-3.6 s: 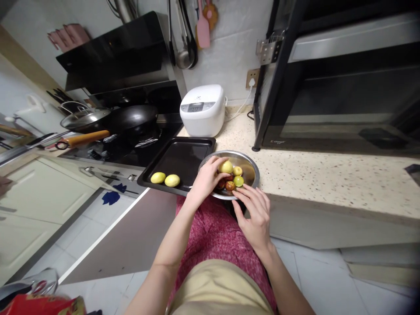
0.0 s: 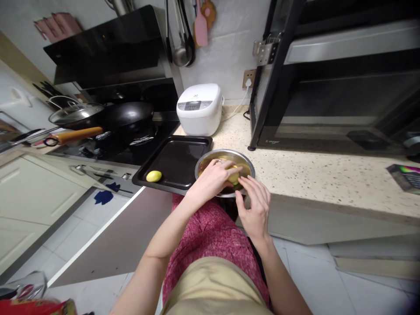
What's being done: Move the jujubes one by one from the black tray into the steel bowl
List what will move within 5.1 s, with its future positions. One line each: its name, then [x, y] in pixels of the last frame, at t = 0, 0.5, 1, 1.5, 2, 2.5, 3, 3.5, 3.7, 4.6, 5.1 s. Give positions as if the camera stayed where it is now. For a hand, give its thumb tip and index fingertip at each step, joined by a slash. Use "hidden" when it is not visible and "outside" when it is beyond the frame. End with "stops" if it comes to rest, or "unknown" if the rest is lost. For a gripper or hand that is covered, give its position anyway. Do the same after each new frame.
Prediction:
large oval yellow fruit: [154, 176] [154, 176] [156, 176] [180, 167] [215, 174] stops
left hand: [232, 180]/[244, 171] [199, 176]/[200, 158] [161, 176]/[159, 168] [188, 171]/[184, 162] [223, 182]/[221, 164] [222, 180]/[219, 165] [220, 178]/[220, 164] [218, 180]/[217, 165] [211, 178]/[211, 165] [195, 202]/[201, 196] [209, 207]/[211, 190]
right hand: [238, 192]/[238, 180] [236, 190]/[236, 178] [236, 190]/[236, 178] [236, 191]/[237, 178] [236, 191]/[236, 178] [236, 191]/[236, 179] [233, 192]/[234, 179] [235, 192]/[234, 179] [238, 193]/[237, 180] [249, 199]/[246, 190] [243, 197]/[247, 183]

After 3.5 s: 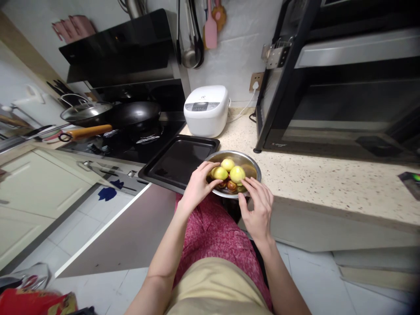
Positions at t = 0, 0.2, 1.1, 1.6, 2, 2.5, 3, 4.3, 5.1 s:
steel bowl: [231, 174] [231, 174] [231, 174] [230, 174] [231, 173] [222, 156] [199, 149] [206, 142] [230, 153]
large pale yellow fruit: [228, 164] [228, 164] [228, 164] [228, 164] [228, 164] [215, 150] hidden hidden [174, 143]
large plump yellow fruit: [237, 174] [237, 174] [237, 174] [237, 174] [238, 174] [224, 155] hidden [178, 154] [176, 164]
large oval yellow fruit: [220, 173] [219, 173] [219, 173] [219, 173] [220, 173] [210, 166] hidden hidden [187, 167]
left hand: [224, 180]/[223, 166] [217, 179]/[217, 165] [201, 201]/[208, 196] [214, 208]/[217, 190] [219, 209]/[220, 187] [219, 176]/[217, 154] [198, 160]/[191, 145] [197, 165]/[190, 151] [193, 183]/[192, 167]
right hand: [240, 194]/[241, 180] [244, 194]/[243, 181] [256, 201]/[252, 191] [249, 199]/[253, 185] [243, 193]/[239, 195] [234, 169]/[231, 176] [204, 150]/[206, 158] [203, 137]/[208, 141] [252, 157]/[245, 167]

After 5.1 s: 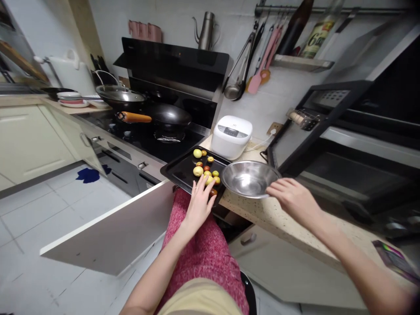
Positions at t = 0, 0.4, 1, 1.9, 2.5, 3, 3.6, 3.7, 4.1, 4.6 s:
steel bowl: [251, 179] [248, 197] [246, 195] stops
brown and yellow mottled jujube: [214, 192] [214, 192] [214, 192] [214, 186] [235, 211] [251, 194] stops
left hand: [213, 195]/[217, 180] [213, 197]/[217, 186] [217, 193]/[223, 184] [219, 189]/[222, 182] [239, 216]/[236, 202] [238, 220]/[246, 205] [237, 221]/[245, 205] [236, 221]/[245, 205] [226, 206]/[233, 194] [215, 182]/[219, 177]
right hand: [277, 190]/[269, 196] [267, 219]/[259, 222] [266, 219]/[254, 217] [262, 222]/[259, 214] [242, 219]/[240, 204] [251, 197]/[247, 191] [247, 195]/[245, 193] [247, 195]/[243, 192] [257, 199]/[255, 193] [254, 223]/[252, 215]

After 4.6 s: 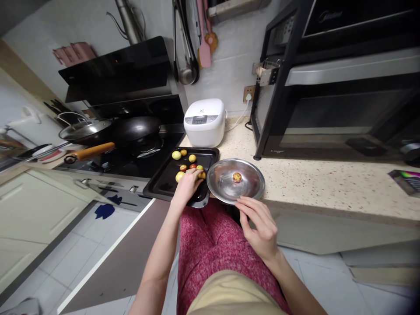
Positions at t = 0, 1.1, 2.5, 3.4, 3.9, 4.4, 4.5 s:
yellow-orange jujube: [202, 175] [229, 177] stops
small green jujube: [199, 167] [199, 167] [204, 164] [227, 185] stops
left hand: [201, 180]/[204, 173] [229, 182]/[230, 175] [207, 169]/[208, 164] [224, 181]/[223, 177] [195, 168]/[195, 167] [195, 169]/[199, 165] [199, 168]/[202, 163]

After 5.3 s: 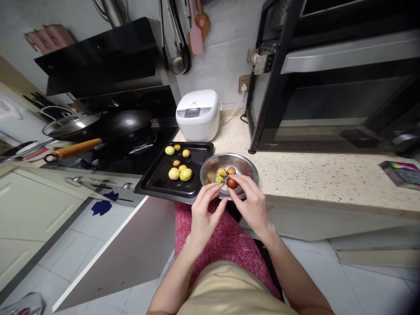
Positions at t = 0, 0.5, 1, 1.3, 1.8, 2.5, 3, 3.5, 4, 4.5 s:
red-brown and yellow jujube: [177, 163] [177, 163] [177, 163] [177, 163] [175, 162] [221, 181] [225, 186] stops
yellow-green jujube: [186, 153] [186, 153] [186, 153] [186, 153] [186, 153] [186, 153] [186, 153] [186, 154] [187, 154] [200, 155]
left hand: [224, 199]/[225, 187] [214, 204]/[222, 195] [190, 187]/[196, 179] [168, 164]/[178, 161] [172, 167]/[182, 164] [221, 187]/[227, 181] [224, 193]/[231, 188] [203, 160]/[205, 158] [186, 156]/[189, 155] [203, 162]/[203, 157]
right hand: [233, 188]/[228, 177] [238, 182]/[233, 180] [237, 182]/[234, 180] [242, 199]/[236, 194] [236, 202]/[231, 196] stops

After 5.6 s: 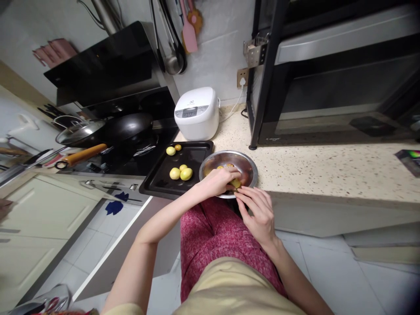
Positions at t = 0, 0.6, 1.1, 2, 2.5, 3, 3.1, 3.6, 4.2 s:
orange-brown jujube: [178, 147] [178, 147] [179, 147] [213, 178] stops
left hand: [235, 186]/[240, 182] [184, 155]/[188, 151] [179, 152]/[182, 145] [214, 182]/[221, 175] [216, 186]/[221, 179] [216, 181]/[219, 176] [209, 174]/[212, 170] [183, 168]/[188, 165] [188, 165]/[191, 159]

